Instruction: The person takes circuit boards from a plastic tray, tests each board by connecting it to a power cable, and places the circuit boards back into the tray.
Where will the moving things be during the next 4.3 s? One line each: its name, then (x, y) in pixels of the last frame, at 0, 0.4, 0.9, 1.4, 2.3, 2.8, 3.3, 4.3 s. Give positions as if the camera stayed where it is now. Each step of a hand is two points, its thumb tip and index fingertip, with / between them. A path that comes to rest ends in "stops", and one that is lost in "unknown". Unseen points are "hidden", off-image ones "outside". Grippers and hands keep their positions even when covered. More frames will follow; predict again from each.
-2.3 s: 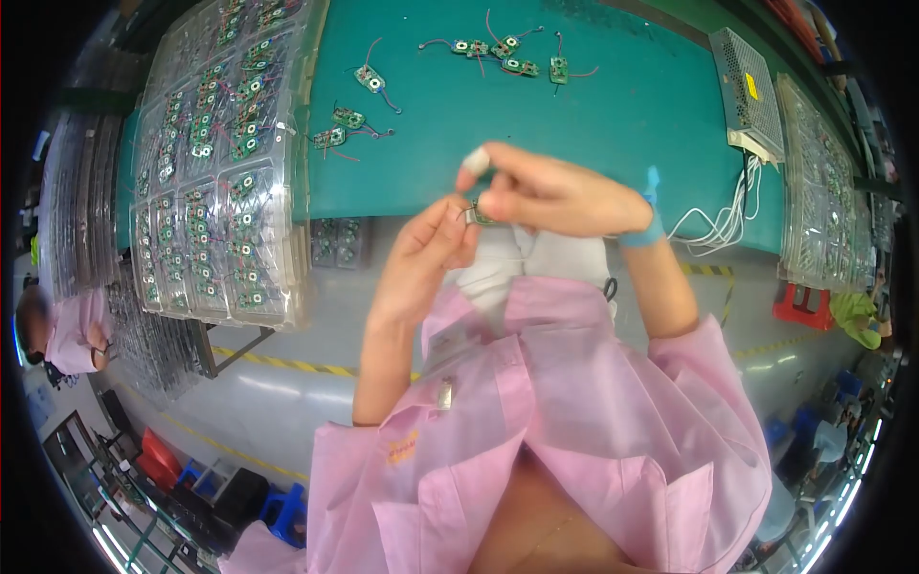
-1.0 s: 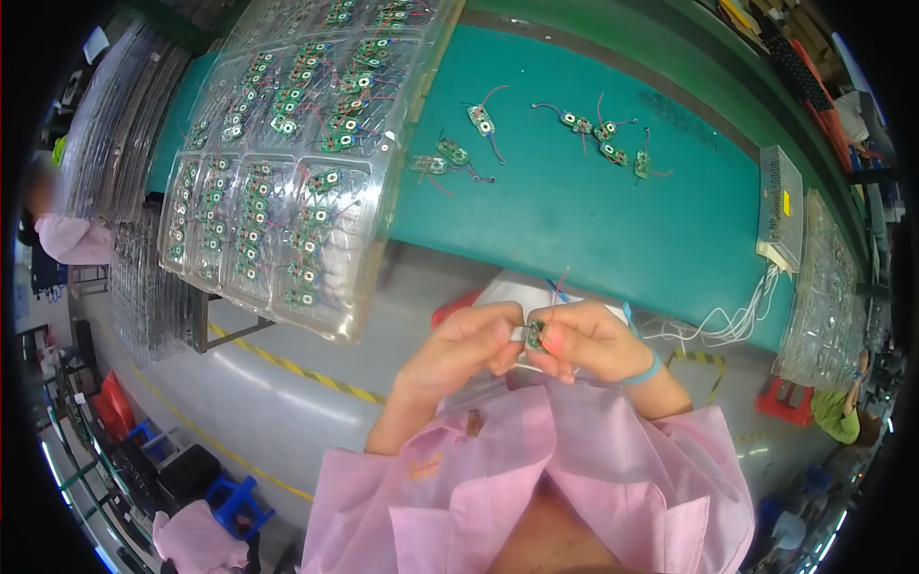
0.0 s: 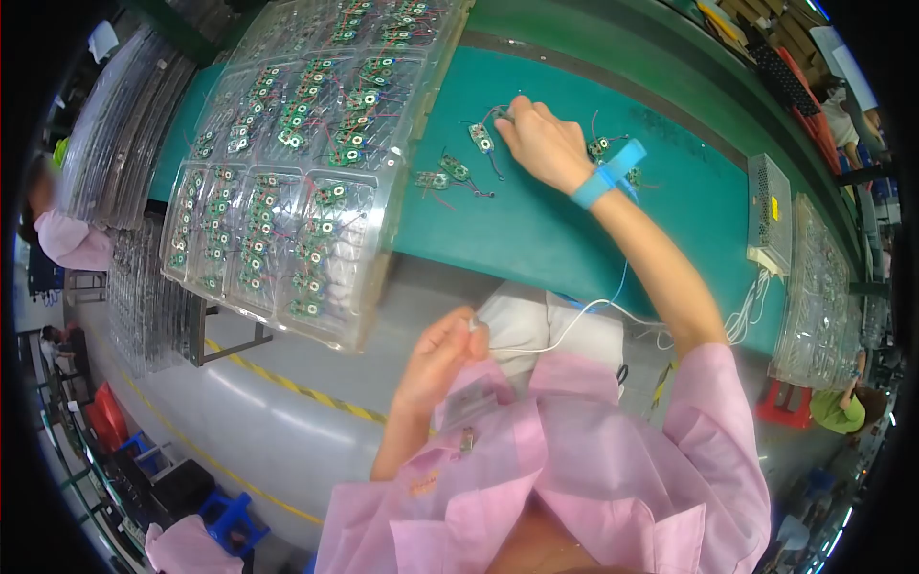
white power cable with plug: (485, 314) (473, 305) (496, 293) (528, 288) (569, 281) (569, 278) (571, 278) (557, 280)
small green circuit board with wires: (508, 116) (453, 158) stops
small green circuit board with wires: hidden hidden (578, 122) (628, 214) (575, 268) (575, 268) (575, 267) (552, 277)
right hand: (500, 129)/(518, 122) (562, 135)/(577, 126) (588, 124)/(591, 109) (649, 206)/(635, 206) (601, 266)/(579, 259) (603, 268)/(580, 259) unknown

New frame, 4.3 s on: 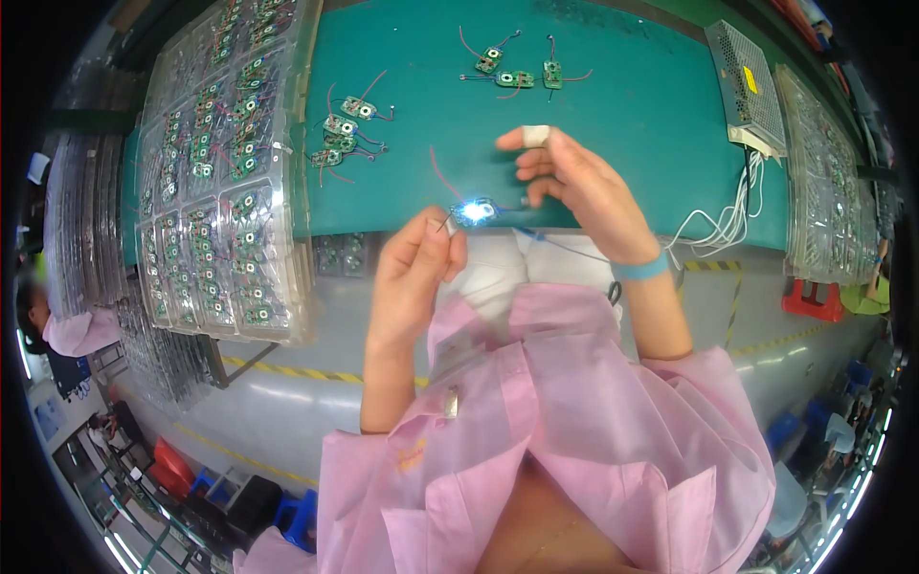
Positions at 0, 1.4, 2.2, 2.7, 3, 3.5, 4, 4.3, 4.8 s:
white power cable with plug: (451, 222) (390, 255) (417, 231) (427, 235) (449, 225) (560, 168) (542, 165) (529, 203) (503, 211)
small green circuit board with wires: (475, 212) (375, 90) stops
small green circuit board with wires: (488, 60) hidden (535, 69) (586, 109) (605, 129) (604, 145) (626, 149) (565, 182) (539, 187)
small green circuit board with wires: (515, 79) hidden (493, 61) (536, 92) (550, 116) stops
left hand: (436, 226)/(455, 239) (380, 259)/(399, 279) (405, 233)/(422, 247) (416, 240)/(431, 257) (446, 231)/(458, 246) (557, 176)/(548, 177) (547, 178)/(543, 182) (525, 215)/(533, 211) (503, 224)/(509, 216)
right hand: (548, 132)/(507, 157) (412, 68)/(418, 55) (548, 66)/(553, 55) (594, 104)/(594, 112) (613, 120)/(611, 133) (617, 135)/(611, 148) (639, 146)/(625, 145) (574, 189)/(553, 181) (551, 193)/(541, 201)

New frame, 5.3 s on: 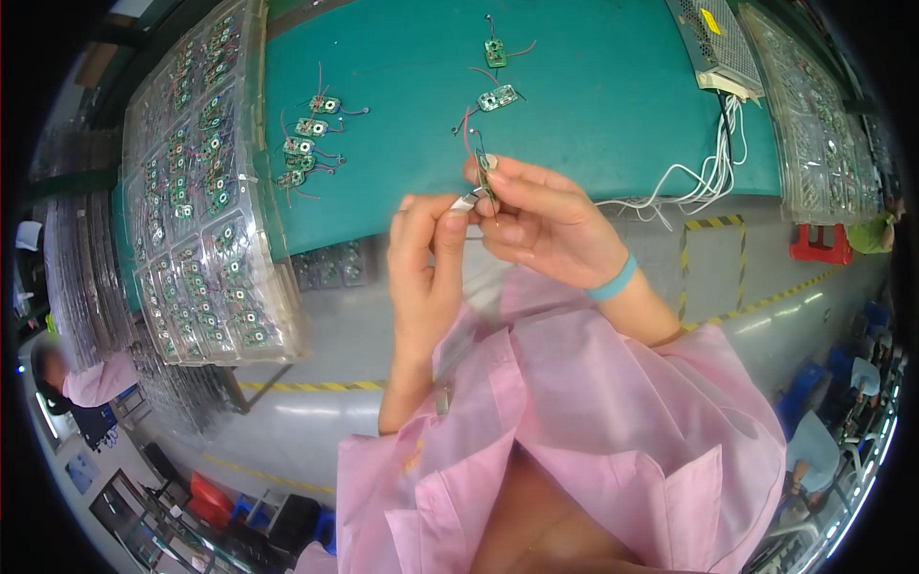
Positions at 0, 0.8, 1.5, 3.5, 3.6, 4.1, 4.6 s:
white power cable with plug: (462, 204) (449, 205) (410, 235) (395, 229) (401, 225) (415, 213) (431, 200)
small green circuit board with wires: (484, 181) (458, 188) (435, 224) (344, 77) stops
small green circuit board with wires: (497, 98) (497, 98) (497, 98) (552, 84) (554, 82) (515, 106) (474, 141)
left hand: (457, 214)/(469, 212) (441, 214)/(451, 216) (388, 237)/(416, 256) stops
right hand: (502, 177)/(494, 187) (483, 181)/(455, 196) (424, 203)/(453, 271) (553, 76)/(537, 76) (567, 70)/(542, 73) (534, 97)/(511, 102) (486, 143)/(474, 148)

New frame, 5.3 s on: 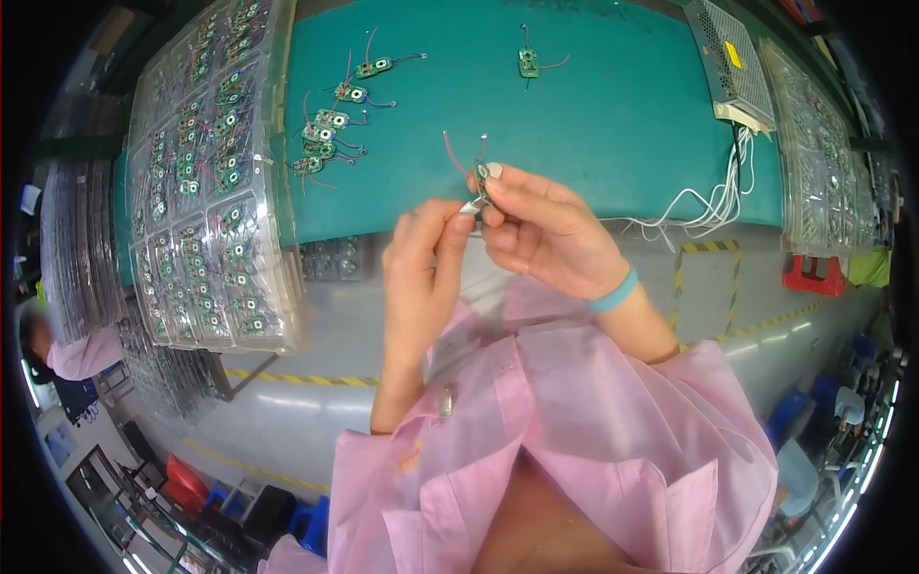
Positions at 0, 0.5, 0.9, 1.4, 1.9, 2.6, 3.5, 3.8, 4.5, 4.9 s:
white power cable with plug: (470, 210) (461, 204) (438, 211) (452, 228) (383, 234) (394, 213) (463, 201) (466, 203) (443, 193) (425, 214)
small green circuit board with wires: (481, 184) (472, 181) (465, 196) (467, 218) (428, 107) (365, 141) stops
small green circuit board with wires: (528, 63) (528, 63) (528, 63) (528, 63) (528, 63) (527, 54) (492, 160) (485, 169) (466, 172) (454, 197)
left hand: (462, 223)/(467, 215) (463, 214)/(471, 210) (428, 211)/(447, 235) (425, 226)/(444, 252) (364, 239)/(383, 263) (375, 208)/(401, 237) (456, 211)/(474, 220) (466, 219)/(477, 216) (452, 198)/(473, 216) (412, 208)/(432, 248)
right hand: (503, 179)/(487, 189) (494, 183)/(458, 196) (521, 132)/(480, 160) (478, 199)/(485, 268) (440, 112)/(452, 94) (533, 55)/(556, 56) (513, 163)/(485, 163) (511, 168)/(488, 179) (501, 156)/(467, 194) (520, 142)/(497, 214)

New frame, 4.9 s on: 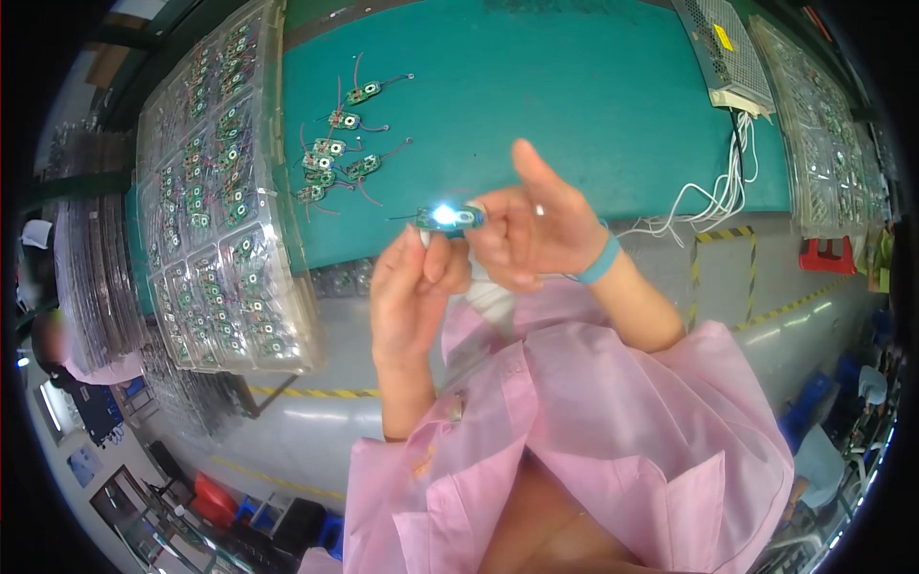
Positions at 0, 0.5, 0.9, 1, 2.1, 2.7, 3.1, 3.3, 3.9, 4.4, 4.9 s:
white power cable with plug: (425, 234) (450, 230) (436, 248) (421, 249) (366, 253) outside outside stops
small green circuit board with wires: (363, 166) (363, 166) (363, 166) (363, 166) (363, 166) (363, 166) (372, 167) (343, 175) (364, 182) (409, 172) (440, 161)
small green circuit board with wires: (449, 217) (445, 218) (428, 235) (421, 237) (379, 115) (370, 125) (370, 125) (371, 124) (410, 101) (443, 91) (451, 100)
left hand: (406, 234)/(428, 271) (412, 232)/(437, 262) (374, 256)/(404, 281) (364, 258)/(389, 280) (321, 257)/(344, 294) (362, 186)/(343, 166) (364, 179)/(352, 165) (342, 190)/(332, 182) (352, 192)/(364, 184) (390, 173)/(399, 168) (427, 156)/(430, 158)
right hand: (502, 161)/(485, 235) (449, 199)/(449, 260) (429, 219)/(430, 274) (426, 200)/(430, 256) (436, 107)/(441, 79) (592, 23)/(598, 11) (418, 114)/(415, 86) (382, 116)/(386, 97) (425, 95)/(433, 85) (452, 105)/(461, 85) (458, 114)/(467, 98)

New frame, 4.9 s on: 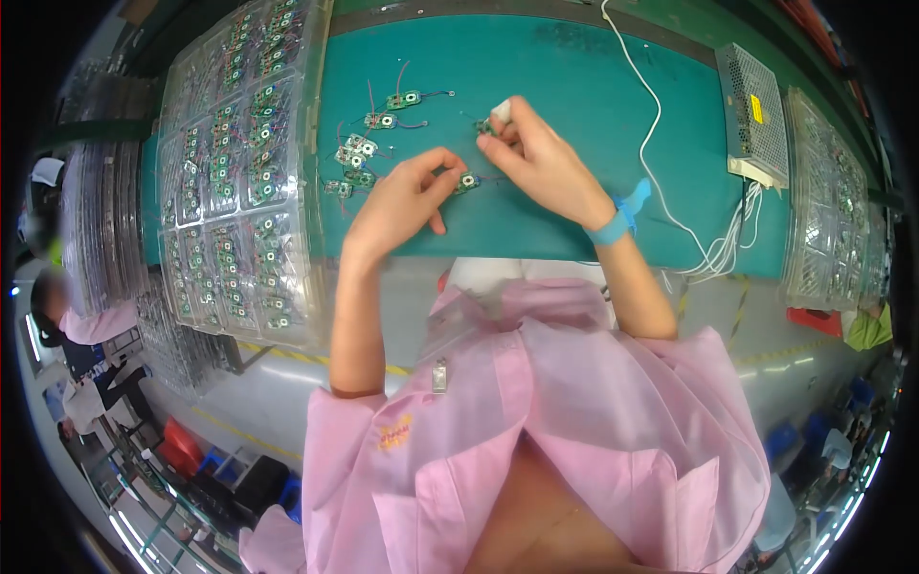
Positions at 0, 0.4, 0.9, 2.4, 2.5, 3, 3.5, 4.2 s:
small green circuit board with wires: (404, 100) (404, 100) (404, 100) (433, 156) (422, 168) (151, 194) (169, 180) (135, 201)
small green circuit board with wires: (465, 182) (463, 157) (438, 206) (421, 191) (408, 203) (158, 212) (173, 203) (137, 225)
small green circuit board with wires: (487, 129) (483, 139) (430, 177) (423, 175) (411, 188) (155, 202) (171, 191) (136, 213)
left hand: (456, 179)/(457, 179) (441, 152)/(457, 151) (422, 183)/(426, 177) (426, 161)/(429, 152) (415, 172)/(417, 160) (147, 199)/(148, 199) (156, 180)/(155, 191) (287, 256)/(287, 235)
right hand: (491, 147)/(502, 133) (478, 158)/(484, 149) (444, 182)/(449, 175) (448, 167)/(448, 151) (439, 175)/(437, 156) (453, 142)/(446, 142) (450, 144)/(445, 149) (432, 138)/(426, 128)

